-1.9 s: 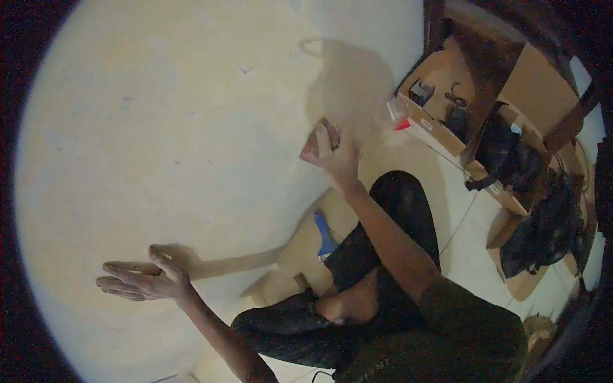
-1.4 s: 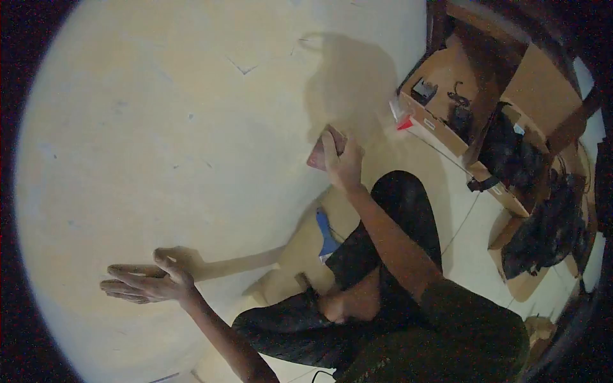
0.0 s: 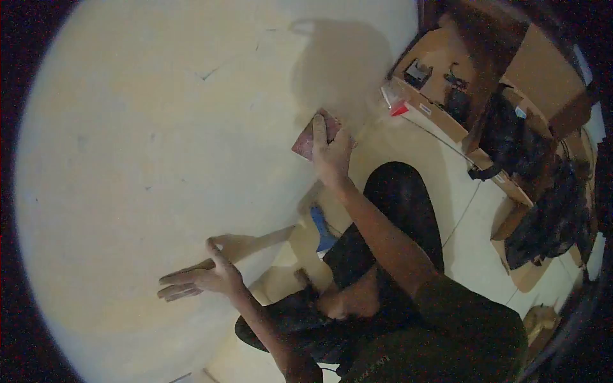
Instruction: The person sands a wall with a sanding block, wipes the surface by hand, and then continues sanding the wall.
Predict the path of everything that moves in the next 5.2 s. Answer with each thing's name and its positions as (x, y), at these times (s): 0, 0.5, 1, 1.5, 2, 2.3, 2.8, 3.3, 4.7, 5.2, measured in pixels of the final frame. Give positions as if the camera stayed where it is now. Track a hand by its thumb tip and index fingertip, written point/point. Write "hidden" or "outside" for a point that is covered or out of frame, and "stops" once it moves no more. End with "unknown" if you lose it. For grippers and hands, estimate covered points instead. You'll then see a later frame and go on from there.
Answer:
reddish-brown sanding block: (315, 135) (303, 155) (301, 153) (315, 135) (299, 155) (304, 145) (288, 164) (301, 135) (297, 132) (294, 150)
left hand: (209, 238)/(161, 281) (243, 235)/(196, 258) (249, 239)/(216, 253) (250, 239)/(224, 250) (253, 238)/(222, 247) (250, 235)/(224, 247) (252, 236)/(224, 249) (253, 237)/(220, 251) (255, 235)/(215, 248) (251, 236)/(210, 250)
right hand: (310, 125)/(315, 129) (303, 134)/(316, 132) (308, 128)/(314, 129) (309, 128)/(315, 133) (303, 134)/(312, 131) (305, 127)/(314, 122) (296, 133)/(303, 130) (299, 121)/(308, 118) (297, 124)/(305, 120) (293, 132)/(302, 124)

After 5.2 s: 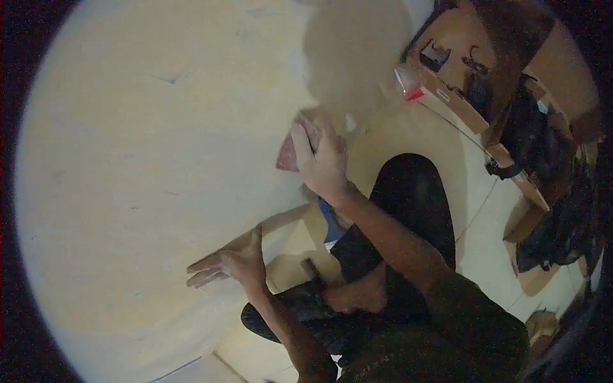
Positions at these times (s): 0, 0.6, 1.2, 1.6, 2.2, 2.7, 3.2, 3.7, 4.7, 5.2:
reddish-brown sanding block: (298, 145) (299, 148) (297, 147) (298, 129) (294, 152) (301, 141) (302, 135) (315, 132) (290, 159) (309, 118)
left hand: (256, 232)/(214, 247) (257, 231)/(229, 241) (259, 228)/(217, 240) (260, 231)/(230, 245) (260, 230)/(226, 244) (256, 232)/(211, 254) (247, 242)/(206, 257) (260, 230)/(233, 241) (260, 232)/(229, 245) (260, 233)/(222, 243)
right hand: (297, 124)/(307, 115) (298, 124)/(307, 116) (294, 121)/(305, 115) (296, 117)/(308, 118) (293, 132)/(304, 126) (294, 120)/(303, 109) (302, 119)/(312, 108) (309, 121)/(318, 118) (290, 134)/(301, 128) (308, 103)/(316, 100)

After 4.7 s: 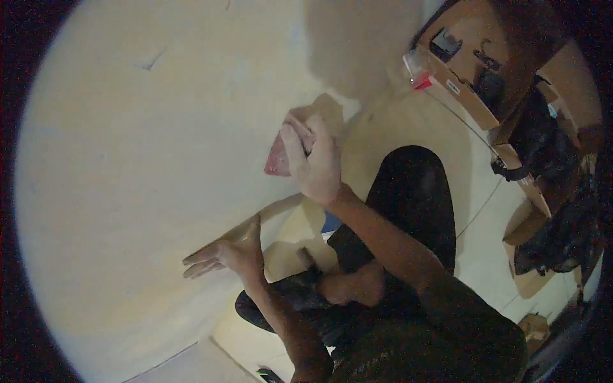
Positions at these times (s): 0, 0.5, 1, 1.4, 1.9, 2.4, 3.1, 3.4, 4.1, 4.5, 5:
reddish-brown sanding block: (287, 147) (310, 104) (306, 109) (295, 121) (308, 111) (290, 148) (318, 111) (331, 109) (316, 123) (293, 154) (297, 150)
left hand: (255, 222)/(223, 235) (254, 223)/(216, 233) (259, 222)/(219, 234) (257, 221)/(233, 232) (257, 220)/(233, 232) (257, 218)/(233, 231) (259, 219)/(237, 230) (259, 219)/(232, 229) (256, 220)/(233, 231) (258, 218)/(231, 226) (260, 218)/(236, 228)
right hand: (288, 121)/(300, 114) (309, 88)/(318, 84) (299, 97)/(311, 91) (292, 102)/(308, 96) (300, 99)/(311, 94) (297, 112)/(308, 110) (311, 109)/(322, 102) (320, 105)/(330, 103) (321, 105)/(328, 109) (298, 129)/(310, 122) (306, 116)/(313, 114)

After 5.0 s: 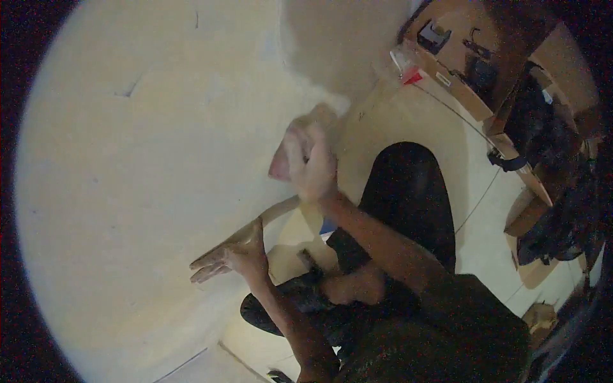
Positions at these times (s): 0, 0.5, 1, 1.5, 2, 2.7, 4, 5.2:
reddish-brown sanding block: (288, 155) (292, 124) (293, 132) (288, 139) (306, 106) (277, 150) (287, 116) (282, 144)
right hand: (294, 122)/(302, 119) (293, 113)/(303, 103) (294, 118)/(305, 105) (293, 108)/(306, 104) (300, 102)/(316, 94) (282, 115)/(293, 108) (280, 97)/(292, 103) (285, 121)/(293, 114)

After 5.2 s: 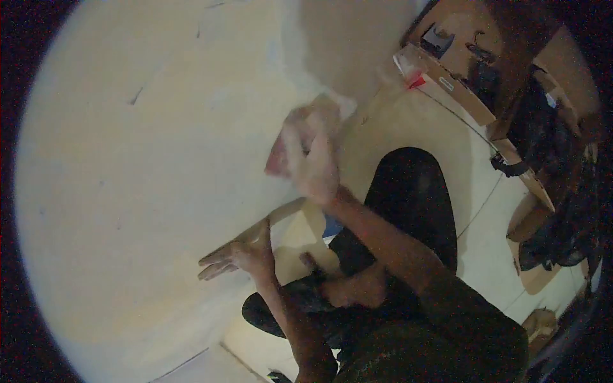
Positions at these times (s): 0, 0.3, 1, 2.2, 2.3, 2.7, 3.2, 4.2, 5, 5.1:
reddish-brown sanding block: (287, 148) (286, 161) (312, 112) (289, 140) (286, 149) (289, 127) (273, 148) (282, 159) (330, 126) (332, 126)
left hand: (265, 223)/(243, 231) (267, 220)/(243, 230) (270, 215)/(250, 228) (266, 220)/(240, 235) (268, 216)/(244, 229) (274, 218)/(253, 228) (275, 217)/(249, 229) (279, 222)/(237, 235) (330, 267)/(314, 248) (330, 268)/(317, 251)
right hand: (291, 126)/(298, 119) (294, 128)/(303, 120) (304, 112)/(314, 106) (288, 116)/(297, 118) (284, 125)/(294, 127) (285, 119)/(295, 117) (270, 134)/(283, 137) (275, 141)/(288, 136) (348, 105)/(338, 109) (351, 105)/(340, 109)

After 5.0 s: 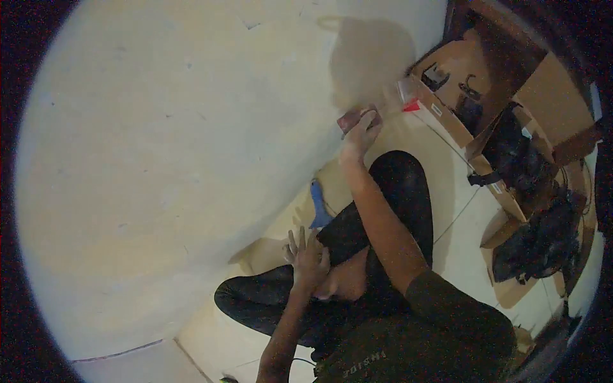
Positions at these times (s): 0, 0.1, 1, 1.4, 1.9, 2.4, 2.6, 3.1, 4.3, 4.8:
reddish-brown sanding block: (357, 121) (359, 120) (272, 118) (261, 106) (248, 101) (234, 113) (251, 153) (240, 152) (189, 122) (193, 127)
left hand: (325, 250)/(314, 229) (327, 250)/(317, 232) (312, 232)/(305, 243) (307, 232)/(301, 242) (305, 230)/(301, 241) (281, 233)/(273, 229) (219, 238)/(198, 234) (194, 221)/(148, 250) (231, 219)/(174, 240) (232, 218)/(177, 236)
right hand: (374, 108)/(365, 110) (376, 108)/(367, 110) (265, 113)/(265, 105) (247, 97)/(251, 88) (235, 93)/(238, 87) (217, 113)/(220, 102) (243, 144)/(243, 137) (228, 135)/(235, 134) (180, 124)/(189, 121) (187, 130)/(192, 126)

